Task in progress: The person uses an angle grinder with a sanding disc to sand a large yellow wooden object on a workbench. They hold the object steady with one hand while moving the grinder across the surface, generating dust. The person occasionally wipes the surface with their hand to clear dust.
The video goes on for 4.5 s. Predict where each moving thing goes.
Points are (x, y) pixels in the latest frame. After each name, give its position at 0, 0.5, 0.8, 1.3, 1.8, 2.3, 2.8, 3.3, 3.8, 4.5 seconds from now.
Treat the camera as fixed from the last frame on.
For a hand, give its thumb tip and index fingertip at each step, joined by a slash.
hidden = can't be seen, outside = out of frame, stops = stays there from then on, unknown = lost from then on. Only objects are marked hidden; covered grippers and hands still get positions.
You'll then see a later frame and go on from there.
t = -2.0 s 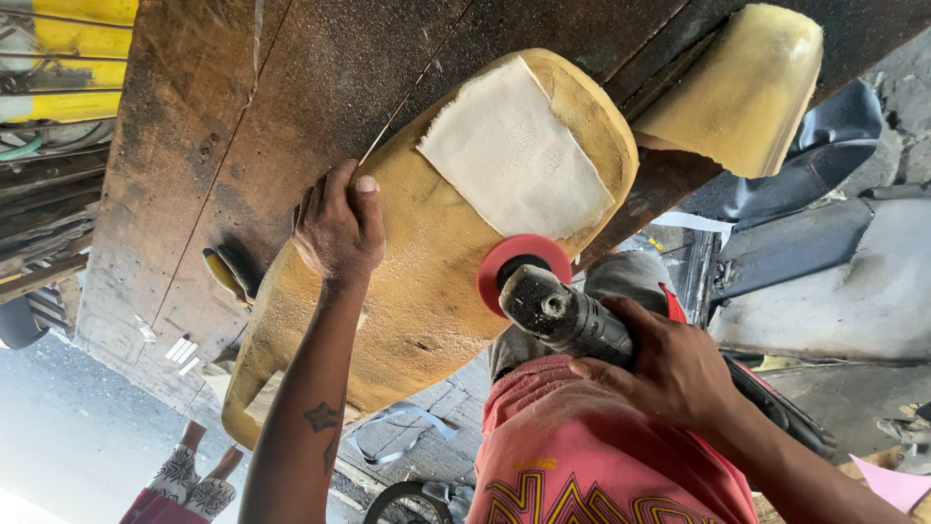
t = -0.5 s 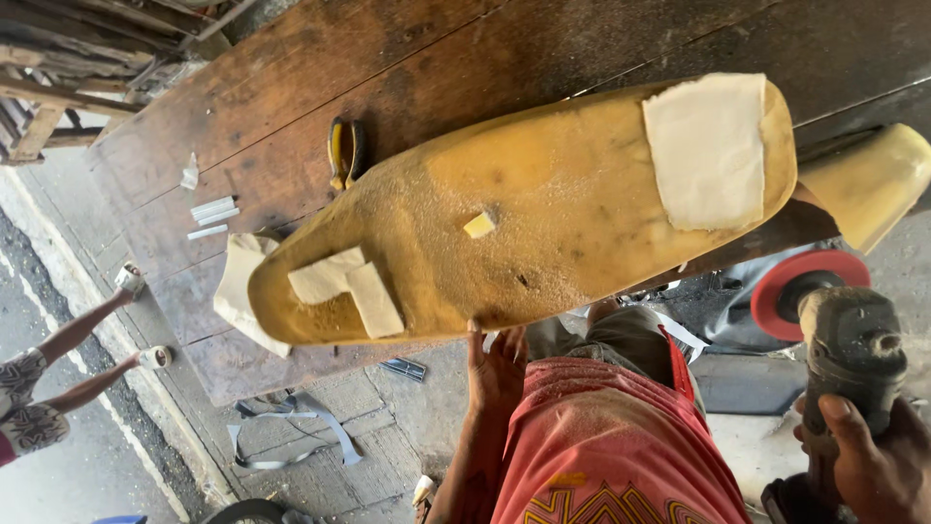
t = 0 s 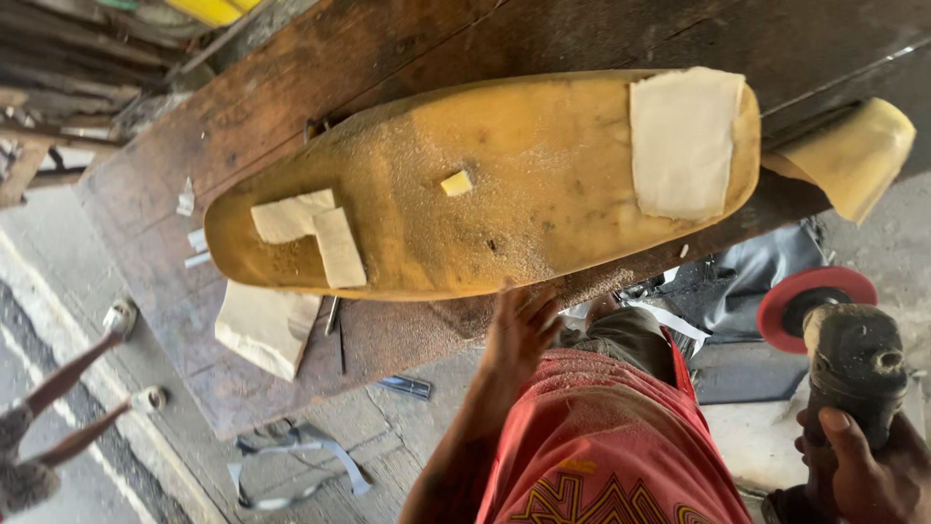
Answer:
yellow foam motorcycle seat with white patches: (492, 186) (475, 220) (485, 215) (530, 214) (528, 206) (528, 206) (525, 207) (524, 202) stops
angle grinder with red sanding disc: (851, 381) (861, 471) (793, 417) (680, 382) (705, 365) (715, 355) (705, 364) (704, 363) (706, 346) (740, 308)
left hand: (497, 275)/(539, 281) (518, 300)/(533, 303) (512, 298)/(533, 300) (604, 201)/(567, 159) (622, 188)/(595, 147) (619, 190)/(592, 151) (615, 191)/(589, 152) (603, 182)/(587, 152) stops
right hand: (830, 410)/(832, 403) (834, 504)/(819, 506) (779, 454)/(790, 435) (682, 414)/(692, 366) (702, 395)/(714, 357) (717, 386)/(726, 351) (710, 393)/(720, 351) (711, 394)/(712, 343) (714, 376)/(719, 328) (738, 337)/(744, 299)

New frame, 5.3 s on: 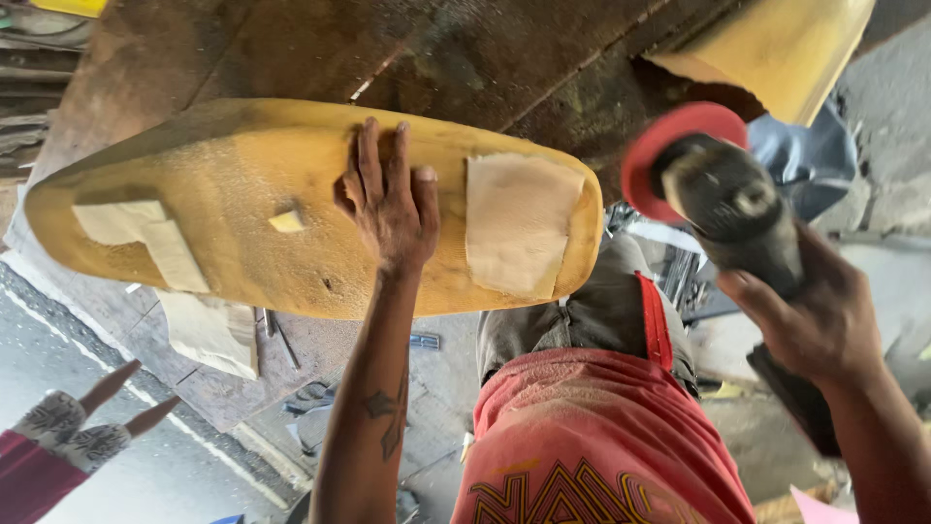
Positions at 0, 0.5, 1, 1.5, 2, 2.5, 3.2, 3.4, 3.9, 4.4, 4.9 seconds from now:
yellow foam motorcycle seat with white patches: (323, 213) (339, 240) (296, 319) (285, 294) (375, 139) (397, 129) (375, 126) stops
angle grinder with red sanding disc: (749, 233) (794, 289) (830, 340) (812, 354) (739, 420) (554, 422) (478, 406) (499, 394) (490, 391) (500, 388) (505, 393)
left hand: (418, 173)/(395, 134) (426, 324)/(449, 290) (400, 380)/(406, 341) (371, 410)/(360, 381) (386, 283)/(385, 260) (382, 251)/(309, 207) (395, 192)/(371, 138) stops
right hand: (726, 279)/(750, 242) (781, 327)/(790, 319) (811, 384)/(819, 359) (791, 404)/(800, 370) (717, 460)/(735, 443) (539, 466)/(578, 418) (470, 445)/(501, 386) (484, 433)/(520, 383) (475, 432)/(511, 384) (482, 429)/(520, 376) (486, 437)/(523, 389)

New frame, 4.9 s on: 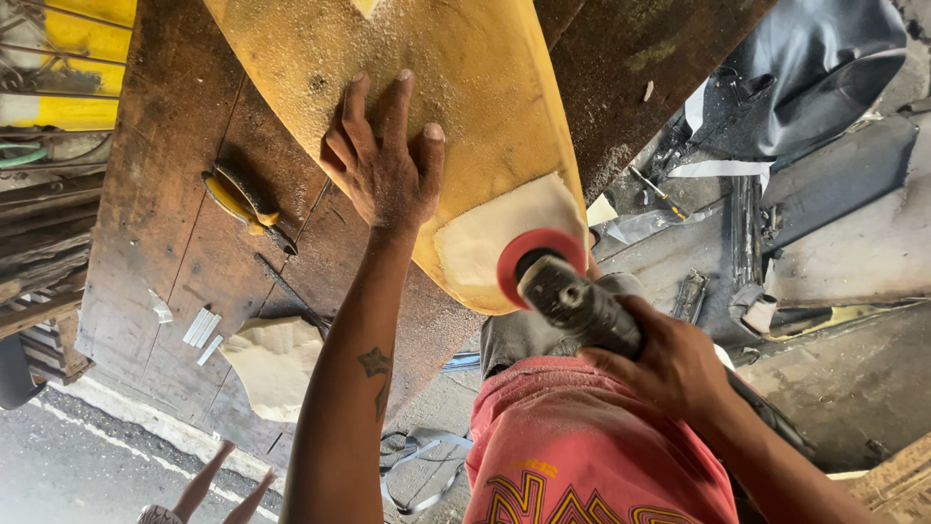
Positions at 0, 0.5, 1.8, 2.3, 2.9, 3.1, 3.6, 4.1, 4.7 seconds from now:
yellow foam motorcycle seat with white patches: (403, 55) (402, 59) (396, 66) (392, 71) (389, 65) (385, 66) (393, 60) (404, 53) (400, 48)
angle grinder with red sanding disc: (591, 311) (607, 311) (564, 322) (569, 306) (571, 293) (582, 278) (584, 287) (522, 322) (562, 300)
left hand: (433, 124)/(403, 79) (432, 126)/(402, 78) (437, 129)/(407, 80) (433, 128)/(407, 80) (433, 128)/(407, 81) (422, 127)/(409, 82) (422, 119)/(419, 71) (434, 124)/(433, 61) (433, 125)/(432, 62)
right hand: (583, 357)/(608, 307) (596, 354)/(623, 303) (560, 364)/(579, 302) (564, 350)/(590, 289) (563, 336)/(589, 279) (570, 323)/(601, 271) (572, 332)/(600, 279) (520, 362)/(539, 303) (548, 340)/(573, 286)

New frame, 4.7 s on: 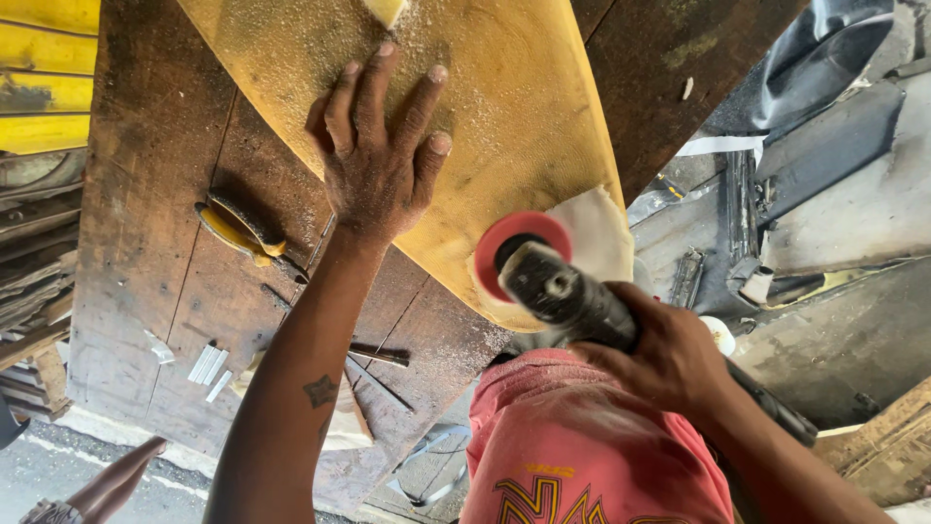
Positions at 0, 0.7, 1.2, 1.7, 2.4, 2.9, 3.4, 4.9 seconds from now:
yellow foam motorcycle seat with white patches: (407, 64) (393, 81) (393, 81) (393, 81) (393, 81) (393, 81) (393, 81) (424, 152)
angle grinder with red sanding disc: (582, 306) (803, 313) (922, 317) (920, 323) (924, 297) (842, 289) (771, 268) (665, 272)
left hand: (440, 135)/(435, 69) (454, 147)/(451, 91) (527, 242)/(546, 234) (547, 245)/(535, 215) (576, 209)/(558, 146) (565, 202)/(560, 149) (561, 173)/(528, 113) (524, 195)/(486, 152)
right hand: (571, 349)/(592, 290) (862, 374)/(855, 359) (883, 352)/(857, 345) (883, 357)/(866, 352) (870, 351)/(872, 346) (818, 337)/(856, 306) (770, 320)/(796, 261) (674, 319)/(680, 250)

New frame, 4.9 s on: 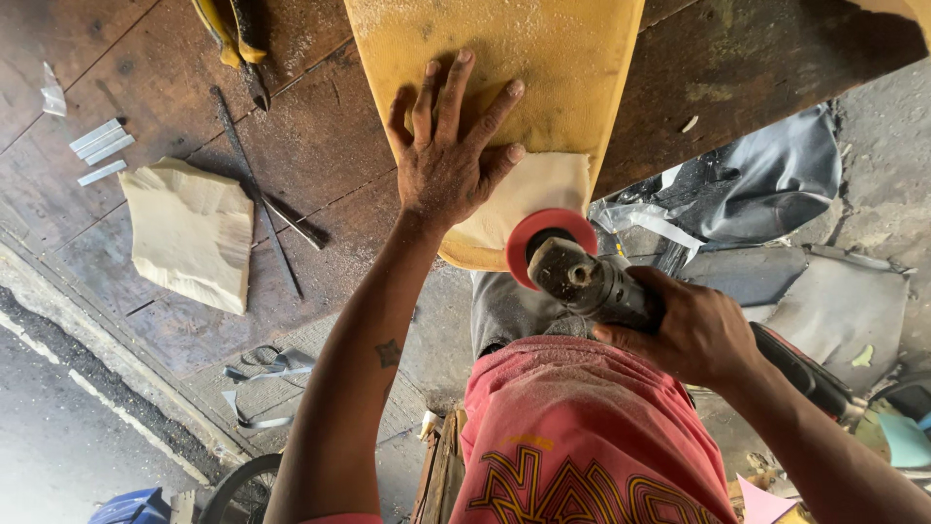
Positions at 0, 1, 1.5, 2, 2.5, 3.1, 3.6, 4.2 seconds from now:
yellow foam motorcycle seat with white patches: (498, 15) (496, 18) (495, 23) (494, 25) (497, 28) outside outside outside
angle grinder with red sanding disc: (605, 291) (620, 270) (604, 293) (563, 317) (570, 322) (560, 320) (560, 312) (594, 292)
left hand: (523, 155)/(512, 91) (514, 151)/(513, 94) (513, 148)/(514, 95) (515, 145)/(511, 92) (512, 145)/(512, 92) (517, 147)/(528, 92) (516, 148)/(527, 91) (511, 131)/(527, 87)
right hand: (595, 334)/(623, 279) (606, 317)/(635, 265) (595, 336)/(618, 277) (564, 359)/(591, 293) (561, 363)/(589, 304) (555, 362)/(586, 300) (552, 353)/(581, 298) (574, 333)/(604, 287)

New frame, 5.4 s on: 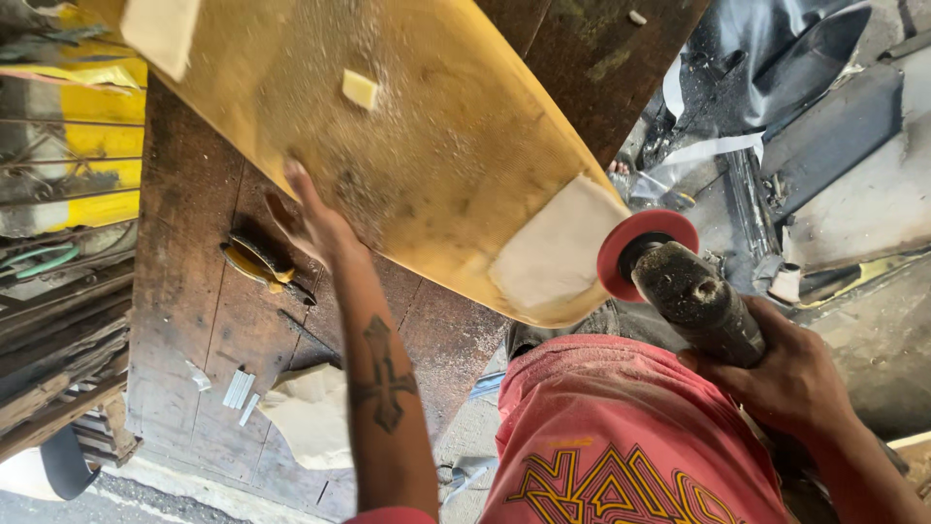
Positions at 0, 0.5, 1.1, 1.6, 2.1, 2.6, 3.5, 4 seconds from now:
yellow foam motorcycle seat with white patches: (386, 124) (360, 177) (405, 203) (430, 230) (431, 226) (436, 218) (436, 210) (402, 193)
angle grinder with red sanding disc: (706, 309) (728, 280) (681, 211) (607, 169) (574, 151) (577, 140) (630, 132) outside
left hand: (288, 170)/(265, 193) (325, 269)/(346, 265) (426, 316)/(445, 312) (377, 140)/(364, 124) (365, 130)/(364, 120) (365, 125)/(364, 116) (363, 133)/(358, 121) (462, 191)/(453, 179)
right hand: (685, 358)/(718, 303) (714, 333)/(733, 278) (682, 260)/(706, 209) (605, 215)/(626, 174) (577, 193)/(583, 143) (578, 177)/(593, 135) (627, 184)/(650, 94) (874, 47)/(912, 1)

